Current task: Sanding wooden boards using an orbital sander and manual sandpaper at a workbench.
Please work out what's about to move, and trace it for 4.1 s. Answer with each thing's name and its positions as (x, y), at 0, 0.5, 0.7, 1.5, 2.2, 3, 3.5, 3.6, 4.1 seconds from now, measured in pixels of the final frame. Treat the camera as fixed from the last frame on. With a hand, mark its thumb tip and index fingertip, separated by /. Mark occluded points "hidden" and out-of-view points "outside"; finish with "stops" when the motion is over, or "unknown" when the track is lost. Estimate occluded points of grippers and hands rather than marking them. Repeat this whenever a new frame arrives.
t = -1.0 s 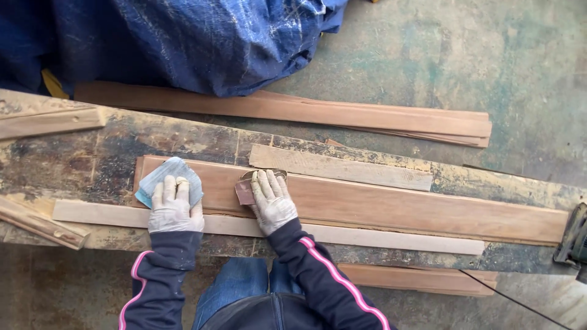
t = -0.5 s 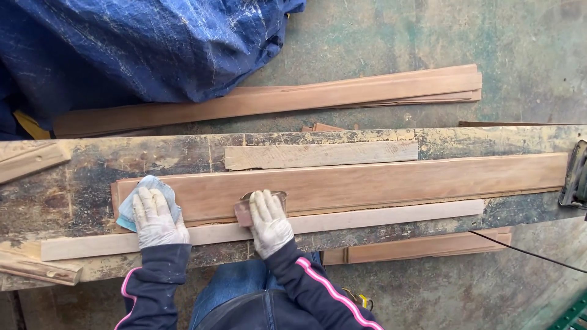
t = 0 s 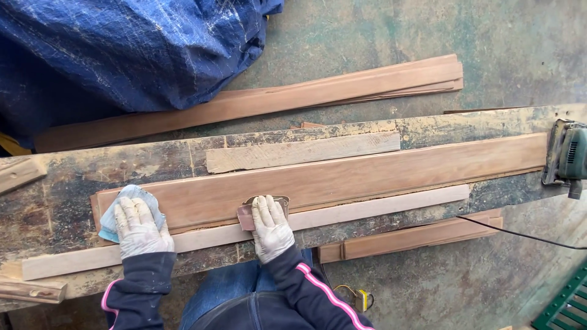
reddish-brown folded sandpaper: (261, 213) (255, 194) (344, 170) (382, 189) (375, 194) (373, 190) (379, 186) (452, 170) (354, 186)
light blue cloth: (130, 212) (130, 208) (136, 212) (220, 200) (220, 213) (221, 210) (221, 212) (219, 209) (214, 206)
left hand: (164, 219)/(137, 197) (163, 214)/(135, 195) (177, 212)/(146, 197) (246, 209)/(225, 190) (251, 220)/(228, 199) (249, 219)/(228, 198) (248, 218)/(228, 198) (247, 220)/(227, 199) (240, 217)/(219, 195)
right hand: (278, 220)/(275, 196) (266, 205)/(263, 181) (335, 186)/(332, 166) (387, 200)/(379, 179) (377, 208)/(361, 189) (377, 200)/(364, 182) (385, 193)/(378, 176) (440, 180)/(435, 167) (361, 195)/(356, 177)

